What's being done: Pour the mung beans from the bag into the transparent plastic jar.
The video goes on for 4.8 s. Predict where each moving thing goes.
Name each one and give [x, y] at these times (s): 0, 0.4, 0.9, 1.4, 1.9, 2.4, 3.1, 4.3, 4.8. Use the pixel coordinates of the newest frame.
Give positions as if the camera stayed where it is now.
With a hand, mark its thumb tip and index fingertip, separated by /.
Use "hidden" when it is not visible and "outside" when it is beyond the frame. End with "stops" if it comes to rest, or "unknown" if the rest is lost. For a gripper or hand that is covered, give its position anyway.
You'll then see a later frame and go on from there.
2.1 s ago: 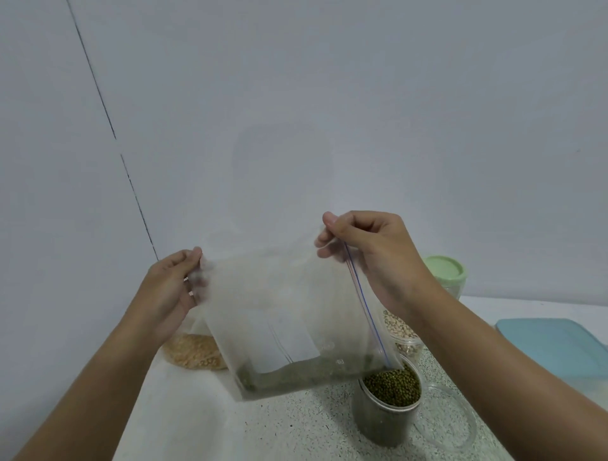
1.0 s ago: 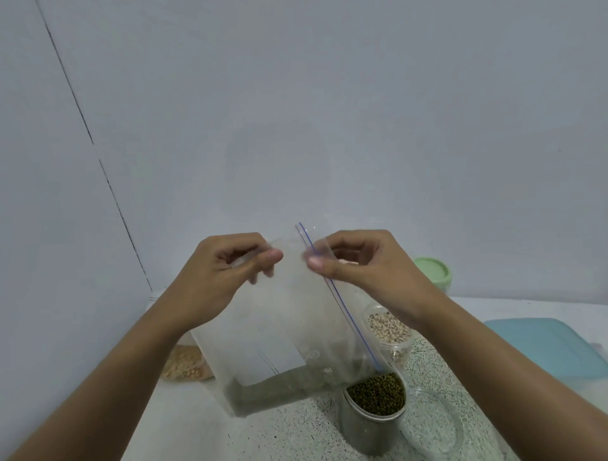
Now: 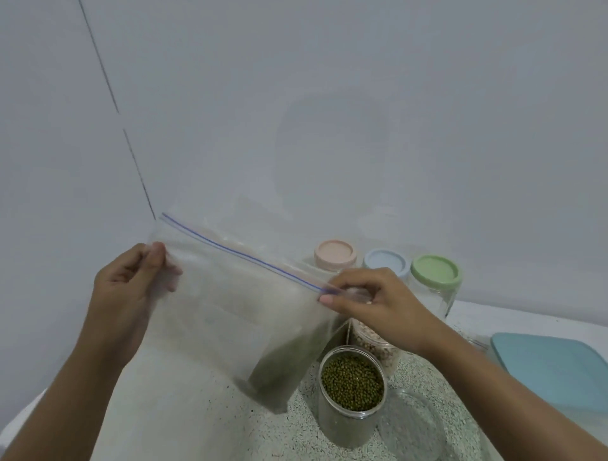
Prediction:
zip bag of mung beans: [249, 316] [213, 351] [166, 325] [161, 334] [166, 337] [162, 339] [184, 371] [158, 353] [158, 353]
left hand: [157, 247]/[172, 266] [128, 299]/[150, 294] [88, 254]/[91, 258] [139, 275]/[157, 256] [156, 285]/[158, 281] [131, 285]/[127, 287] [140, 322]/[134, 314] [270, 292]/[269, 302] [353, 351]/[357, 339]
right hand: [325, 297]/[320, 298] [261, 298]/[260, 301] [195, 272]/[198, 277] [154, 280]/[189, 272] [162, 289]/[175, 283] [176, 280]/[185, 284] [218, 335]/[216, 336] [292, 300]/[288, 303] [401, 388]/[396, 374]

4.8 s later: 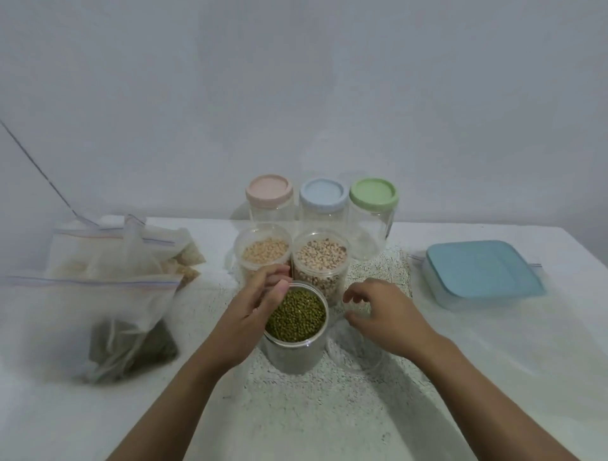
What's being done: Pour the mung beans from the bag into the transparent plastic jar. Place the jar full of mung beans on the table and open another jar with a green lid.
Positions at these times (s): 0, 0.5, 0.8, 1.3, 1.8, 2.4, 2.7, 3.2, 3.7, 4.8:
clear plastic lid: [353, 344] [348, 323] [337, 287] [292, 301] [287, 311] [287, 313] [287, 310] [290, 307] [292, 306] [285, 310]
left hand: [288, 286]/[295, 273] [311, 358]/[287, 292] [311, 346]/[301, 283] [296, 341]/[297, 286] [307, 337]/[299, 286] [306, 341]/[304, 296] [308, 343]/[302, 293] [304, 340]/[294, 289] [303, 342]/[294, 294] [308, 362]/[292, 305]
right hand: [344, 311]/[340, 299] [341, 321]/[341, 309] [331, 287]/[333, 282] [279, 333]/[263, 292] [283, 352]/[248, 301] [288, 345]/[249, 300] [289, 345]/[250, 302] [264, 341]/[260, 281] [259, 325]/[273, 279] [260, 343]/[256, 287]

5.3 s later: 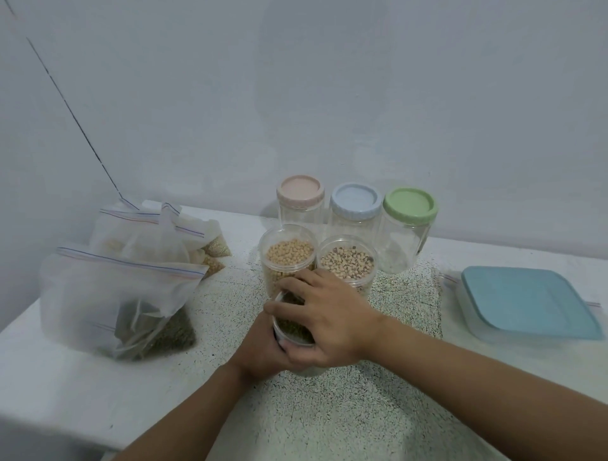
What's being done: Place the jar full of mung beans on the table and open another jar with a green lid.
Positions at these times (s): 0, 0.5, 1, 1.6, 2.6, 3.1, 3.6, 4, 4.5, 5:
clear jar of mung beans: [302, 333] [304, 334] [327, 342] [420, 316] [412, 284] stops
clear plastic lid: [302, 316] [305, 320] [327, 323] [423, 297] [417, 268] stops
empty clear jar for green lid: [402, 243] [402, 243] [402, 243] [402, 243] [402, 243] [405, 233] [430, 189] [401, 208] [288, 323] [268, 332]
green lid: [410, 204] [410, 204] [410, 204] [410, 204] [410, 204] [412, 204] [438, 152] [410, 141] [288, 279] [269, 286]
left hand: [306, 357]/[299, 315] [318, 368]/[317, 305] [307, 310]/[318, 299] [412, 305]/[406, 325] [404, 252]/[404, 264] [408, 191]/[394, 184] [424, 127]/[416, 128] [395, 120]/[379, 124] [289, 278]/[291, 246] [262, 283]/[276, 261]
right hand: [279, 341]/[269, 306] [283, 333]/[284, 285] [350, 311]/[335, 307] [448, 274]/[429, 284] [435, 234]/[440, 231] [392, 229]/[423, 190] [411, 183]/[446, 135] [386, 187]/[415, 120] [284, 325]/[290, 246] [246, 309]/[266, 246]

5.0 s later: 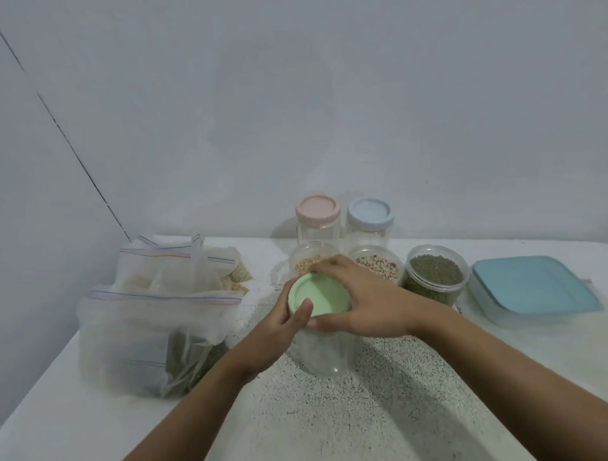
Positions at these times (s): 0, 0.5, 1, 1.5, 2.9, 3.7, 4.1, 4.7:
empty clear jar for green lid: [321, 342] [327, 345] [328, 343] [329, 343] [329, 339] [338, 327] [350, 327] [360, 324]
green lid: [319, 298] [323, 297] [326, 301] [325, 302] [324, 295] [352, 270] [406, 324] [403, 352]
left hand: [314, 296]/[317, 275] [333, 328]/[328, 298] [345, 342]/[344, 291] [342, 344]/[334, 307] [352, 344]/[343, 292] [355, 350]/[339, 303] [359, 358]/[349, 300] [375, 359]/[360, 300]
right hand: [306, 321]/[307, 262] [297, 304]/[299, 286] [298, 316]/[298, 295] [300, 311]/[297, 286] [295, 314]/[293, 282] [333, 288]/[331, 276] [393, 290]/[388, 289] [401, 332]/[390, 316]

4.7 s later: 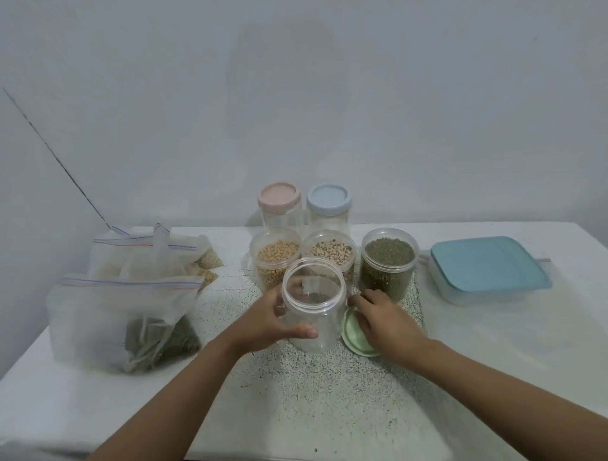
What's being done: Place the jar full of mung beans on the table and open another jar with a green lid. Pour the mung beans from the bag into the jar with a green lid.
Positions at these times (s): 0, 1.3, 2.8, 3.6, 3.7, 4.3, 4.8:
zip bag of mung beans: [123, 323] [123, 323] [106, 337] [73, 317] [83, 307] [96, 270] [152, 304]
left hand: [318, 337]/[312, 283] [161, 287]/[164, 288] [91, 297]/[98, 296] [94, 263]/[91, 276] [97, 251]/[90, 264] [108, 183]/[115, 203] [162, 238]/[162, 257]
right hand: [356, 314]/[348, 299] [206, 263]/[212, 269] [97, 309]/[127, 298] [124, 282]/[117, 281] [130, 264]/[135, 262] [146, 181]/[135, 177] [166, 222]/[173, 225]

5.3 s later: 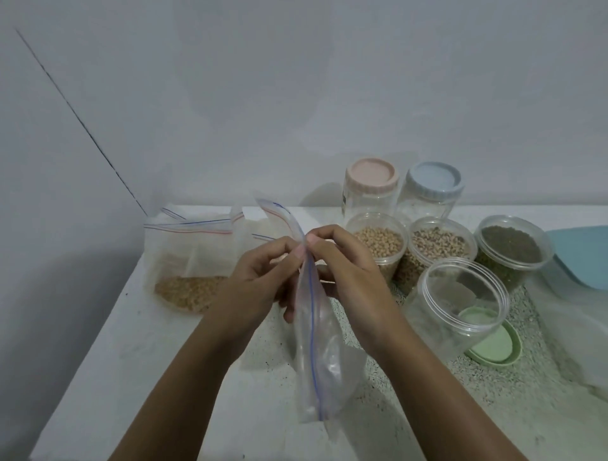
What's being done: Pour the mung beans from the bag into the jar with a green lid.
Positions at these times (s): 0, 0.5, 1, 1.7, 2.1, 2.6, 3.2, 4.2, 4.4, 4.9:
zip bag of mung beans: [318, 337] [323, 351] [311, 338] [316, 320] [320, 332] [347, 330] [313, 274] [296, 255] stops
left hand: [301, 244]/[306, 274] [303, 269]/[305, 286] [268, 257]/[269, 293] [248, 271]/[252, 289] [285, 267]/[288, 292] [286, 238]/[300, 228] [196, 199]/[214, 211] [178, 221]/[178, 223] [178, 238]/[181, 225] [170, 219]/[181, 228]
right hand: [310, 239]/[304, 254] [308, 264]/[309, 267] [321, 263]/[322, 271] [346, 234]/[319, 230] [287, 223]/[303, 230] [305, 185]/[296, 201] [302, 115]/[292, 132] [299, 139]/[295, 161] [308, 138]/[303, 160] [311, 146]/[307, 163]

